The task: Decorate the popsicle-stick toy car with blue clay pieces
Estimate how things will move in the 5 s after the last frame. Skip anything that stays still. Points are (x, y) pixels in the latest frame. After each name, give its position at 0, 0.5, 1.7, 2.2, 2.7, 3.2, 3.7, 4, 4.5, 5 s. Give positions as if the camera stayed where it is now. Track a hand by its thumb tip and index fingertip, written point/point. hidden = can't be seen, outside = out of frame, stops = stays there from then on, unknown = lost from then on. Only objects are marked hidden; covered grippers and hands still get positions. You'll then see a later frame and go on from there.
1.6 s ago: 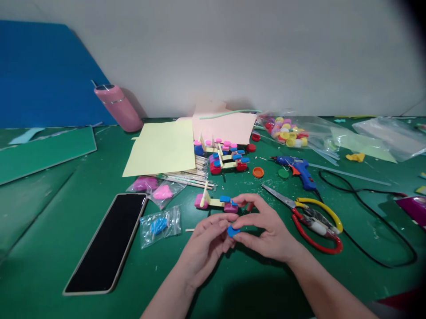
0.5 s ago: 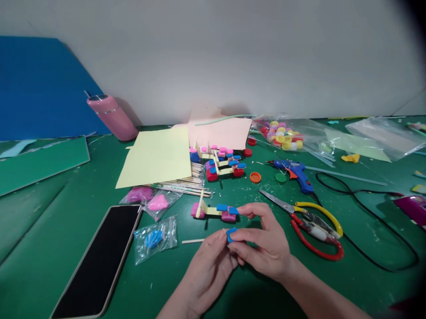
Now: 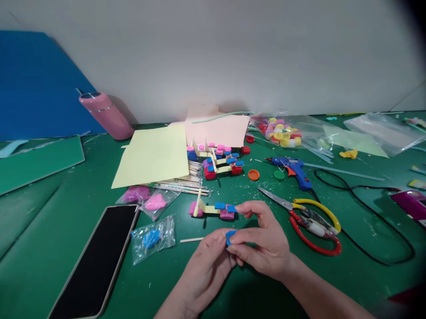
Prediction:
left hand: (228, 234)/(240, 238) (228, 236)/(240, 237) (223, 235)/(238, 236) (222, 228)/(237, 235) (224, 233)/(232, 233) (225, 232)/(235, 235) (226, 232)/(236, 236) (226, 232)/(237, 235) stops
right hand: (233, 244)/(230, 243) (234, 246)/(230, 245) (247, 245)/(236, 235) (238, 246)/(234, 245) (233, 249)/(231, 241) (237, 247)/(230, 245) (231, 252)/(230, 239) (236, 247)/(231, 246) (234, 248)/(231, 244) (241, 246)/(233, 234)

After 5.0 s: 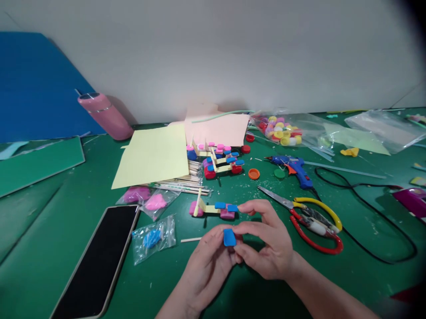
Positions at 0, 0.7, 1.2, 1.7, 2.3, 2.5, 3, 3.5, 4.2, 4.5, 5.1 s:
left hand: (225, 230)/(236, 231) (222, 229)/(235, 233) (233, 237)/(237, 235) (234, 238)/(237, 236) (234, 238)/(238, 238) (232, 237)/(236, 238) (232, 235)/(236, 237) (229, 231)/(234, 231) stops
right hand: (241, 245)/(233, 233) (237, 245)/(227, 230) (235, 245)/(220, 232) (240, 248)/(223, 231) (242, 247)/(223, 232) (244, 242)/(225, 230) (241, 239)/(228, 231) (229, 243)/(223, 226) (234, 245)/(223, 223) (237, 235)/(223, 220) (234, 232)/(225, 226)

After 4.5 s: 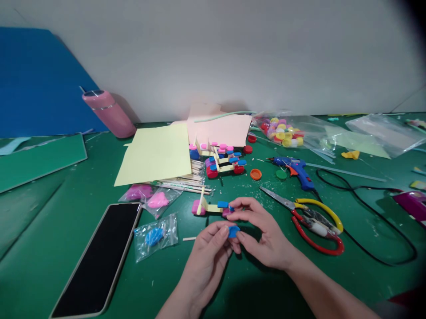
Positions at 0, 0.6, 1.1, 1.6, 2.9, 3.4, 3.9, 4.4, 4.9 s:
left hand: (229, 228)/(236, 228) (230, 228)/(239, 229) (229, 227)/(238, 230) (229, 228)/(237, 230) (233, 232)/(235, 236) (234, 232)/(236, 234) (231, 231)/(233, 233) stops
right hand: (240, 234)/(227, 218) (238, 231)/(229, 225) (238, 230)/(228, 227) (237, 230)/(227, 225) (235, 243)/(226, 230) (235, 241)/(225, 226) (239, 245)/(223, 226) stops

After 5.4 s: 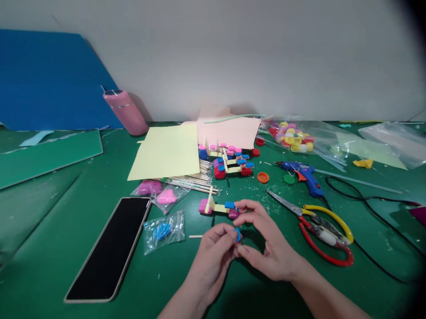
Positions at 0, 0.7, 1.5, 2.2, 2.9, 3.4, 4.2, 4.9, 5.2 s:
small flat piece of blue clay: (238, 234) (237, 234) (237, 233) (230, 225) (233, 227) (240, 242) (235, 231) (234, 230) (238, 236)
left hand: (238, 231)/(238, 238) (237, 230)/(238, 237) (236, 229)/(237, 236) (229, 223)/(232, 230) (232, 225)/(235, 229) (241, 237)/(244, 239) (237, 229)/(239, 228) (235, 228)/(238, 228) (239, 231)/(242, 235)
right hand: (242, 250)/(234, 228) (245, 245)/(235, 227) (243, 247)/(232, 227) (240, 254)/(229, 220) (234, 243)/(228, 219) (239, 248)/(231, 235) (242, 238)/(231, 222) (244, 237)/(234, 222) (242, 243)/(231, 223)

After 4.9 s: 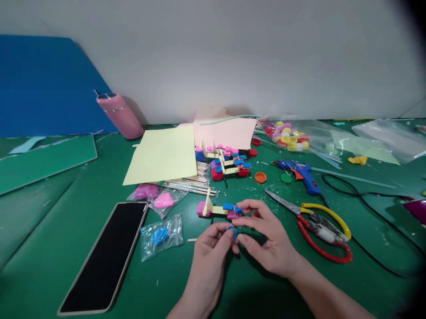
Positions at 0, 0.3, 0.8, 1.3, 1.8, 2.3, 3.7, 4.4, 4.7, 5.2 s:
small flat piece of blue clay: (233, 232) (237, 239) (245, 238) (244, 235) (240, 234) (239, 235) (239, 233) (238, 235) (237, 236) (240, 230)
left hand: (234, 230)/(237, 230) (238, 233)/(241, 237) (238, 236)/(246, 243) (233, 232)/(241, 242) (236, 234)/(237, 239) (234, 236)/(236, 240) (231, 228)/(239, 231) (234, 227)/(241, 235) (235, 227)/(239, 234) (232, 225)/(245, 233)
right hand: (243, 239)/(233, 224) (242, 245)/(230, 225) (247, 246)/(238, 230) (244, 242)/(241, 230) (242, 236)/(236, 228) (241, 236)/(235, 229) (239, 241)/(234, 227) (247, 234)/(239, 226) (243, 237)/(236, 230) (245, 224)/(243, 228)

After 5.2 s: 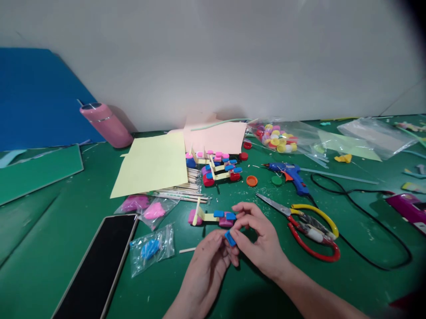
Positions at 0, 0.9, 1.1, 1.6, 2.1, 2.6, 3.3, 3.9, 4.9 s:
small flat piece of blue clay: (230, 238) (222, 247) (223, 252) (224, 243) (223, 241) (224, 241) (225, 243) (228, 243) (217, 235)
left hand: (223, 234)/(235, 241) (221, 236)/(227, 251) (222, 235)/(227, 258) (217, 232)/(231, 244) (219, 234)/(230, 235) (221, 235)/(231, 240) (221, 237)/(230, 240) (221, 237)/(230, 239) (220, 235)/(223, 234)
right hand: (235, 232)/(233, 236) (233, 248)/(225, 243) (232, 254)/(224, 250) (234, 249)/(228, 250) (233, 248)/(226, 245) (234, 248)/(227, 248) (234, 251)/(224, 244) (232, 249)/(225, 239) (231, 251)/(220, 227)

